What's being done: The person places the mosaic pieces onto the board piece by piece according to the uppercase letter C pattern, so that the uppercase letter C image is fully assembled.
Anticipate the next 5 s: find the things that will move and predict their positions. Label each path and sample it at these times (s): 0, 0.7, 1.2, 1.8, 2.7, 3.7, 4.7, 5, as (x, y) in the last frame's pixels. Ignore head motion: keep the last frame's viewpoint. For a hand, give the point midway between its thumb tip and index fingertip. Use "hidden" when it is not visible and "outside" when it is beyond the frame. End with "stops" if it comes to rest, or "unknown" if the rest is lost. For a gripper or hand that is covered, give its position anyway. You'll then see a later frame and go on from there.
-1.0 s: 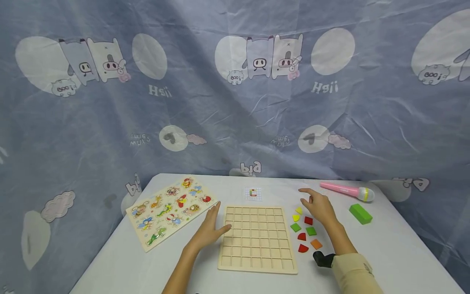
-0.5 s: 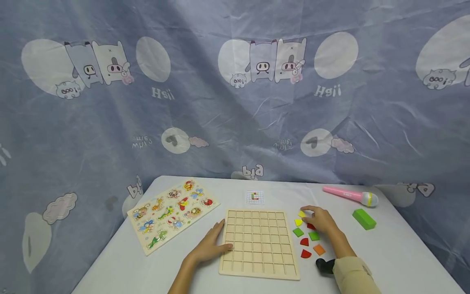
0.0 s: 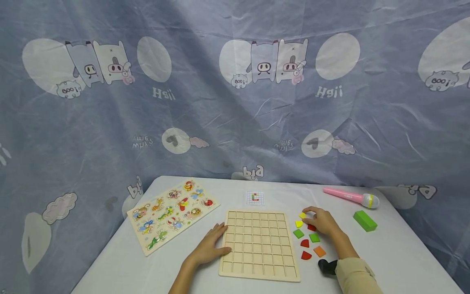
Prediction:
yellow quarter-circle tile: (302, 216) (275, 210) (265, 221) stops
red square tile: (311, 227) (311, 227) (311, 227) (311, 227) (311, 227) (307, 219) (257, 220) (257, 221)
right hand: (308, 216) (279, 210) (270, 221) (269, 222) (318, 221) (313, 222) (263, 221) (263, 222)

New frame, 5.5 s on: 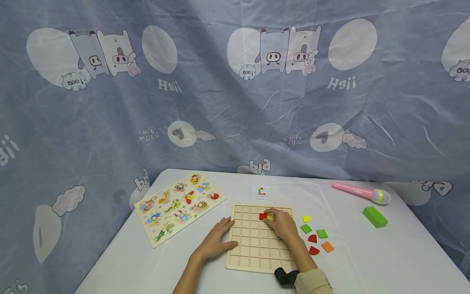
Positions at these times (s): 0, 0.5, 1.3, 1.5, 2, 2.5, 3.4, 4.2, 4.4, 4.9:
yellow quarter-circle tile: (306, 219) (306, 219) (306, 219) (306, 219) (308, 220) (311, 217) (309, 217) (310, 215) (306, 211) (266, 212)
right hand: (269, 217) (289, 214) (308, 217) (308, 218) (314, 221) (318, 221) (315, 216) (317, 217) (312, 213) (273, 213)

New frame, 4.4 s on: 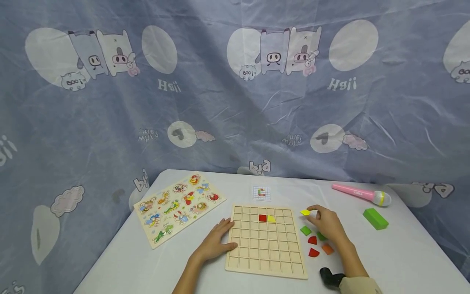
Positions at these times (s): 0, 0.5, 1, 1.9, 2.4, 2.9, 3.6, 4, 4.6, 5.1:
yellow quarter-circle tile: (305, 212) (266, 213) (254, 217) stops
green square tile: (305, 230) (305, 230) (305, 230) (305, 230) (305, 230) (305, 230) (307, 228) (308, 224) (273, 222) (257, 223)
right hand: (312, 214) (272, 215) (261, 217) (268, 215) (307, 221) (311, 229) (313, 229) (314, 225) (280, 225) (262, 224)

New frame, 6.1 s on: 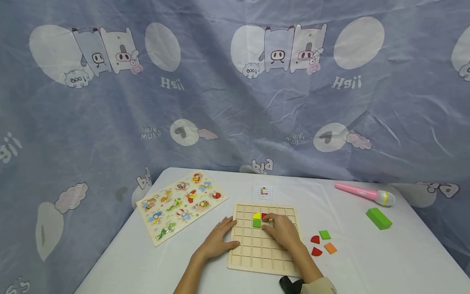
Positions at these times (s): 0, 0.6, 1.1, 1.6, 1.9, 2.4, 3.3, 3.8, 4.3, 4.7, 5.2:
green square tile: (325, 234) (325, 234) (325, 234) (325, 234) (327, 233) (327, 225) (261, 228) (257, 231) stops
right hand: (267, 224) (279, 224) (321, 230) (330, 236) (334, 236) (334, 227) (266, 229) (261, 232) (262, 233) (262, 233) (268, 231)

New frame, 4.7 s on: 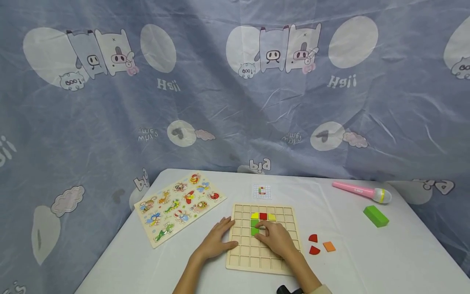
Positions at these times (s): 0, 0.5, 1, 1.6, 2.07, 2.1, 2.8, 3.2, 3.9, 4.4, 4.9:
red quarter-circle tile: (314, 238) (314, 238) (314, 238) (313, 238) (313, 233) (313, 233) (312, 231) (312, 231) (290, 229) (260, 240) (255, 240)
right hand: (260, 232) (266, 231) (306, 231) (321, 239) (320, 234) (320, 233) (318, 233) (320, 233) (297, 232) (266, 243) (261, 243)

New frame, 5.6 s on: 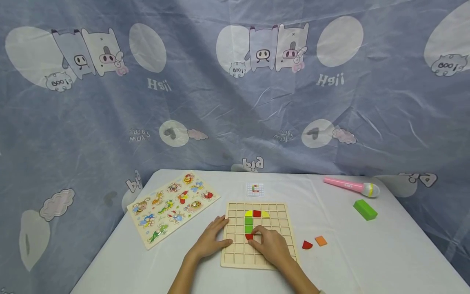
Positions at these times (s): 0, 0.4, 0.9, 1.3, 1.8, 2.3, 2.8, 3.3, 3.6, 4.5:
orange square tile: (321, 241) (321, 241) (321, 241) (321, 241) (324, 240) (302, 230) (263, 237) (258, 238) stops
right hand: (255, 239) (267, 235) (310, 237) (325, 244) (332, 243) (308, 231) (268, 238) (264, 239) (265, 239) (307, 242)

